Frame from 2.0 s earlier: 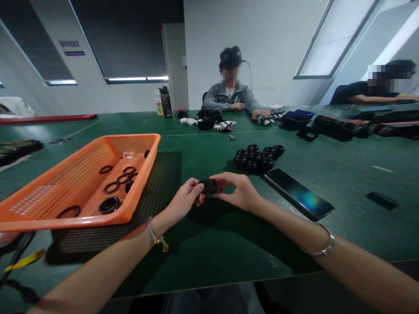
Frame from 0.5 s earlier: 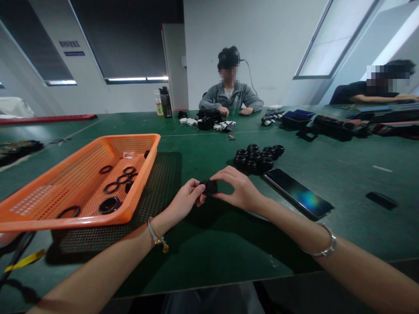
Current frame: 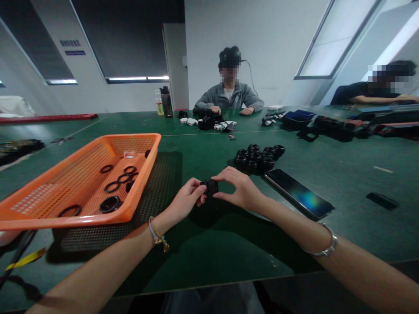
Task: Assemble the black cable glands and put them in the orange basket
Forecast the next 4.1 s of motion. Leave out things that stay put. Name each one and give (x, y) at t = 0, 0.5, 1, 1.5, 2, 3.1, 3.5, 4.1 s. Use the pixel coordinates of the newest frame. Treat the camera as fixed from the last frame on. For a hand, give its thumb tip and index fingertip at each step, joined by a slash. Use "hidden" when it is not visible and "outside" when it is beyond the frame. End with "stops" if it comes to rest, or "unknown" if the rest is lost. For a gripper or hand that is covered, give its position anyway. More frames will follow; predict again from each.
black cable gland: (209, 187) (209, 186) (208, 186) (207, 187) (207, 190) (206, 188) (207, 190) (207, 195)
left hand: (208, 185)/(201, 189) (208, 192)/(203, 190) (207, 192)/(203, 187) (208, 191)/(205, 197) (208, 199)/(202, 197) (198, 172)/(200, 197) (196, 178)/(199, 199) (200, 186)/(199, 199)
right hand: (213, 194)/(211, 183) (213, 193)/(208, 186) (212, 190)/(206, 188) (213, 193)/(205, 183) (211, 194)/(205, 191) (210, 195)/(202, 185) (204, 198)/(201, 188) (205, 188)/(212, 204)

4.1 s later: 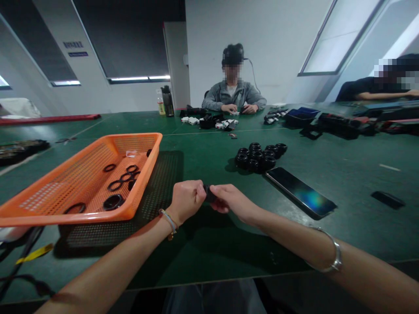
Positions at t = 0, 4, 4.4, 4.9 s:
black cable gland: (208, 194) hidden (241, 165) (241, 165)
black threaded gland body: (114, 201) (128, 158) (197, 177) (198, 181)
black gland cap nut: (149, 152) (134, 161) (205, 176) (214, 179)
left hand: (201, 184)/(200, 198) (140, 163)/(140, 161) (205, 185)/(208, 173) (203, 185)/(202, 172)
right hand: (206, 186)/(213, 202) (226, 175)/(225, 166) (216, 176)/(206, 187) (214, 190)/(212, 174)

